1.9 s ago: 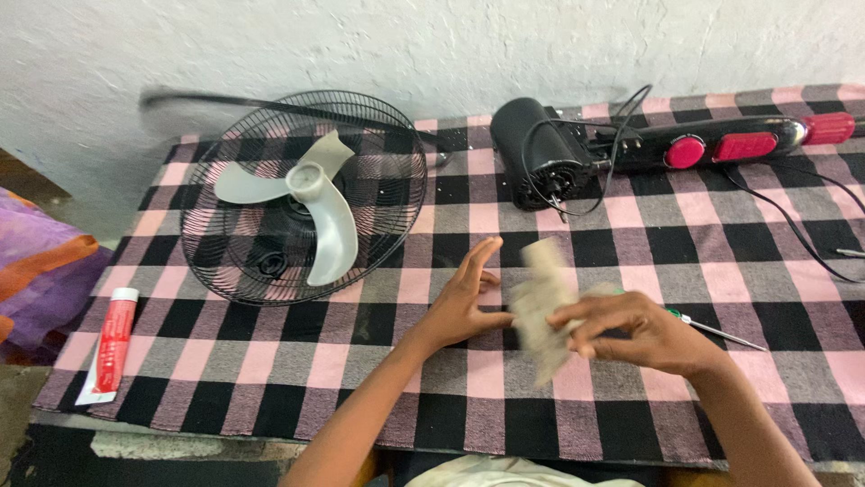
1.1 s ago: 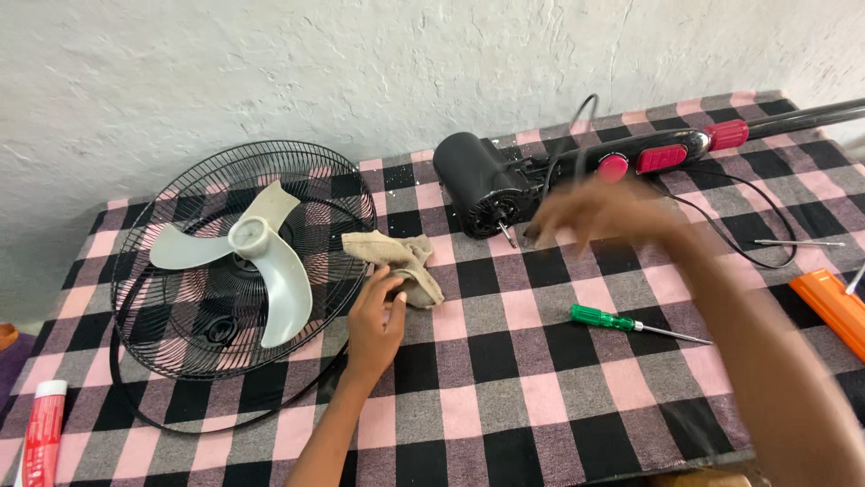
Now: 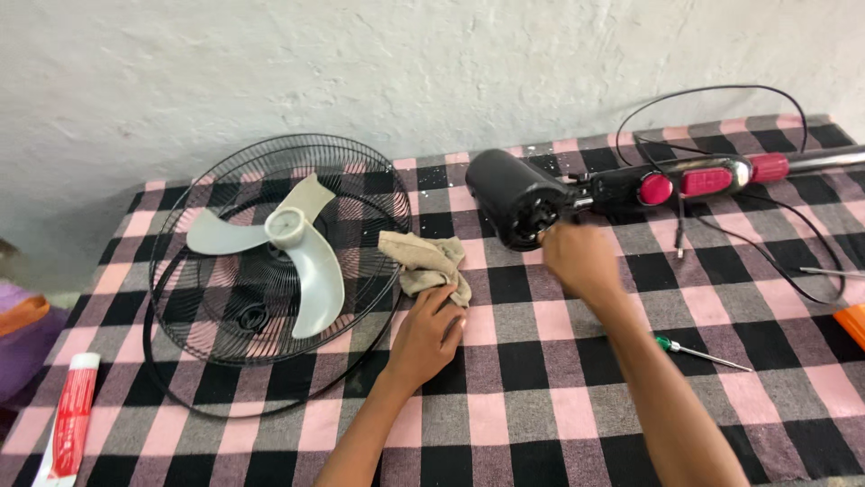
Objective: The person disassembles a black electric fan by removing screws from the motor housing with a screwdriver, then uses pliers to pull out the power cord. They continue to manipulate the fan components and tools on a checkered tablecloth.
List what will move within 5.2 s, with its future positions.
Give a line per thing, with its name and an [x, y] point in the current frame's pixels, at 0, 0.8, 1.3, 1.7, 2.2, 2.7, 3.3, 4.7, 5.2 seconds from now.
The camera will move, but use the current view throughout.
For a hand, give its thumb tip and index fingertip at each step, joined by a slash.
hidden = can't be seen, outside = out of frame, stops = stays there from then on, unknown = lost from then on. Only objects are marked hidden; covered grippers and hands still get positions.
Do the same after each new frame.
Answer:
black fan motor and stand: [649, 185] [625, 169] [646, 203] [639, 216] [627, 208] stops
green-handled screwdriver: [673, 346] [673, 346] [673, 346] [673, 346] [653, 332] [475, 305] [505, 296] [505, 291] [504, 289]
left hand: [461, 320]/[459, 311] [472, 325]/[468, 297] [471, 329]/[468, 297] [484, 266]/[468, 246] [469, 266]/[459, 243] [445, 264]/[464, 253] [508, 270]/[502, 260] [507, 275]/[496, 249] [506, 274]/[496, 252]
right hand: [543, 231]/[558, 245] [513, 132]/[536, 106] [511, 246]/[552, 204] [488, 277]/[509, 233] [604, 336]/[610, 310] [482, 340]/[504, 327] [502, 314]/[511, 288] stops

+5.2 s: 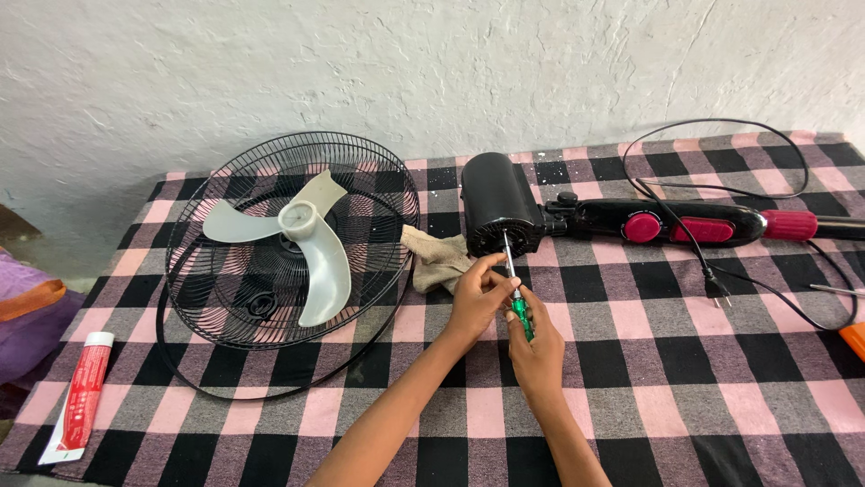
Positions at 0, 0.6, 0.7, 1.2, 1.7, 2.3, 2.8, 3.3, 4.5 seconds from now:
green-handled screwdriver: [516, 295] [517, 297] [518, 296] [514, 301] [521, 292] [494, 300] [511, 300] stops
left hand: [517, 281]/[507, 258] [517, 282]/[510, 260] [518, 283]/[512, 265] [520, 281]/[521, 280] [514, 290]/[521, 286] [496, 276]/[513, 291] [511, 296]/[510, 285] [520, 304]/[516, 288] [518, 305]/[522, 290]
right hand: [511, 315]/[521, 289] [512, 315]/[524, 289] [513, 314]/[525, 283] [531, 316]/[511, 311] [518, 312]/[538, 302] [501, 327]/[491, 334] [510, 323]/[493, 315] [496, 339]/[518, 316] [527, 308]/[508, 312]

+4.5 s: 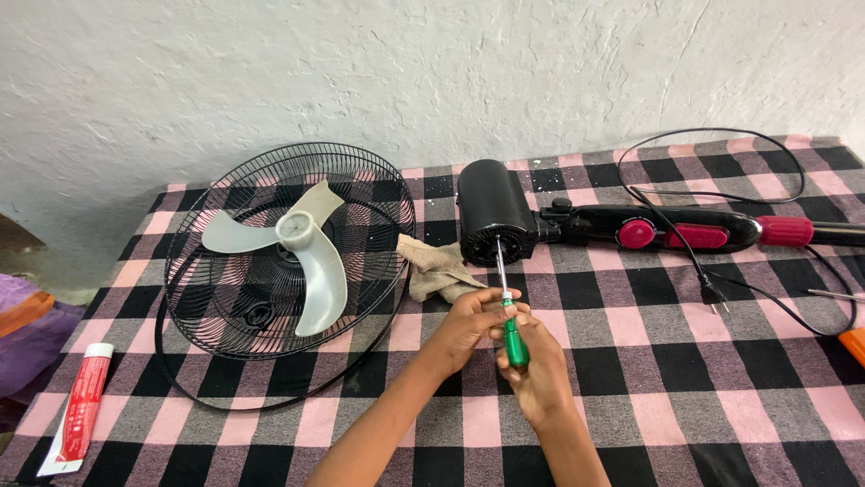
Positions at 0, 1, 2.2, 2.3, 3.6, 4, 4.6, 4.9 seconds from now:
green-handled screwdriver: [508, 307] [483, 303] [510, 302] stops
left hand: [512, 311]/[517, 297] [493, 292]/[499, 300] [512, 295]/[525, 304] [513, 295]/[526, 303] [512, 294]/[523, 304] [512, 292]/[524, 301] [506, 291]/[522, 301] [505, 289]/[520, 300]
right hand: [521, 314]/[503, 319] [483, 337]/[485, 326] [504, 322]/[510, 305] [505, 322]/[510, 306] [503, 323]/[512, 304] [501, 326]/[519, 296] stops

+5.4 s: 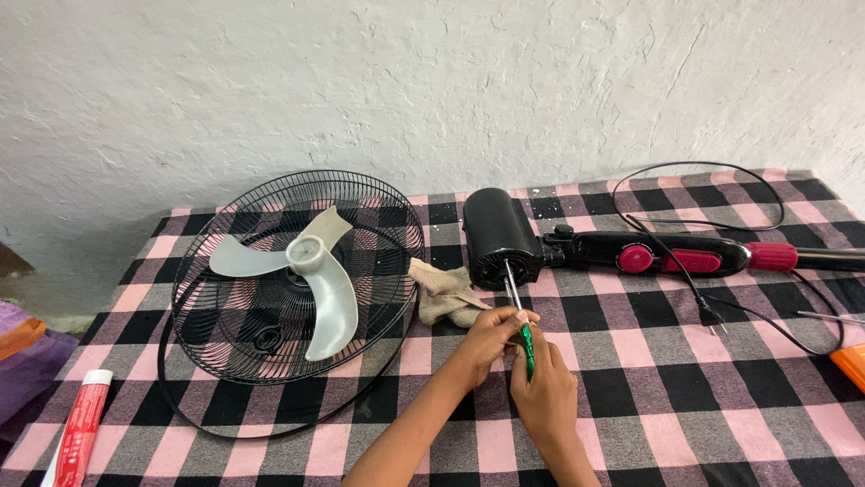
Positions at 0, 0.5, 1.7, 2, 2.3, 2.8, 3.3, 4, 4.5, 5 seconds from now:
black fan motor and stand: [635, 252] [635, 252] [635, 252] [635, 252] [635, 252] [635, 252] [635, 252] [624, 271] [611, 279] [616, 282]
green-handled screwdriver: [523, 323] [525, 325] [529, 324] [525, 317] [526, 310] [643, 334] outside [659, 317] stops
left hand: [524, 314]/[538, 324] [523, 312]/[537, 320] [517, 313]/[521, 310] [514, 310]/[518, 306] [502, 293]/[503, 299] [496, 278]/[499, 295] [481, 297]/[479, 309] [727, 305]/[723, 277] [712, 306]/[693, 273] [711, 267]/[698, 275]
right hand: [520, 352]/[535, 325] [525, 347]/[534, 325] [528, 335]/[516, 333] [517, 328]/[525, 323] [533, 319]/[522, 328] [623, 343]/[622, 337] [836, 338]/[842, 349] [734, 288]/[736, 253] [735, 296]/[732, 282] [740, 289]/[741, 273]

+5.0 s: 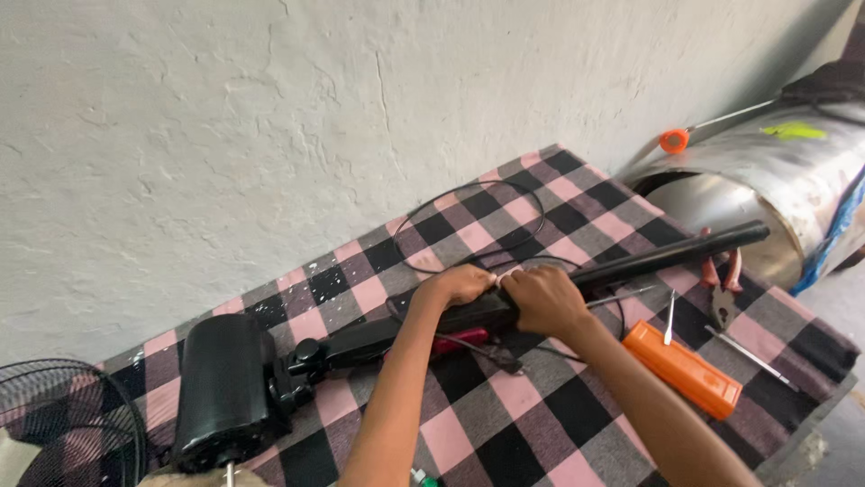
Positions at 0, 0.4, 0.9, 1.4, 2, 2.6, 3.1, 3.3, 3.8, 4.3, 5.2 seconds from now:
black fan motor and stand: [422, 329] [420, 332] [418, 336] [416, 336] [414, 338] [399, 353] [414, 350] [409, 350] [413, 351] [410, 362] [427, 406]
left hand: [496, 276]/[493, 282] [494, 287]/[493, 295] [499, 293]/[492, 306] [499, 293]/[495, 305] [469, 358]/[447, 324] [471, 388]/[446, 335] [484, 385]/[457, 333] [478, 381]/[454, 332] [477, 366]/[449, 303] [470, 372]/[442, 326] [361, 456]/[370, 408]
right hand: [516, 306]/[510, 290] [518, 305]/[514, 294] [521, 311]/[518, 300] [520, 310]/[513, 296] [497, 286]/[501, 288] [475, 317]/[518, 313] [505, 333]/[514, 328] [497, 324]/[525, 324] [477, 288]/[515, 289] [500, 313]/[529, 312] [518, 362]/[558, 370]

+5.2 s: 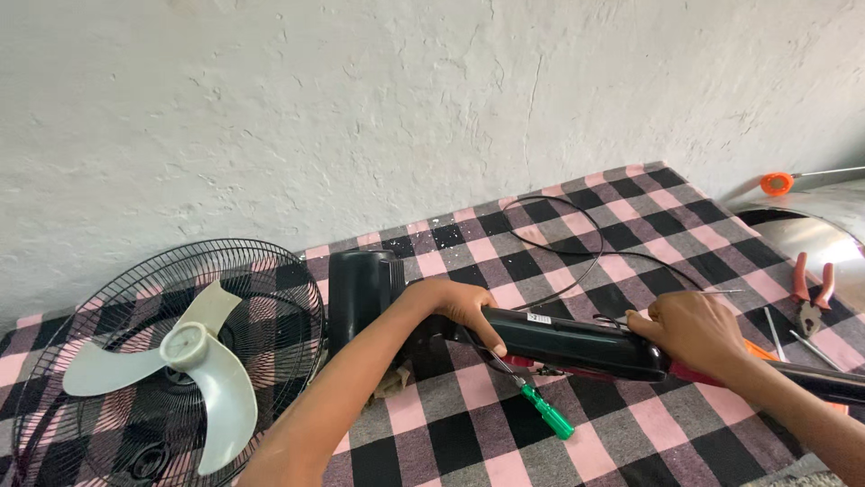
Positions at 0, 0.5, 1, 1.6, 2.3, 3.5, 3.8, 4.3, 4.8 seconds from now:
black fan motor and stand: [541, 338] [530, 323] [523, 322] [518, 321] [523, 319] [518, 317] [518, 319] [524, 317] [528, 333]
left hand: [491, 354]/[484, 335] [496, 364]/[466, 321] [514, 365]/[473, 321] [515, 368]/[476, 319] [517, 365]/[479, 313] [517, 364]/[478, 317] [517, 366]/[476, 317] [522, 365]/[480, 315] [531, 370]/[486, 323]
right hand: [627, 319]/[659, 336] [615, 287]/[652, 295] [593, 271]/[620, 283] [589, 268]/[614, 292] [592, 270]/[619, 290] [588, 256]/[604, 271] [587, 263]/[605, 280] [600, 286]/[601, 272] [604, 304]/[617, 289]

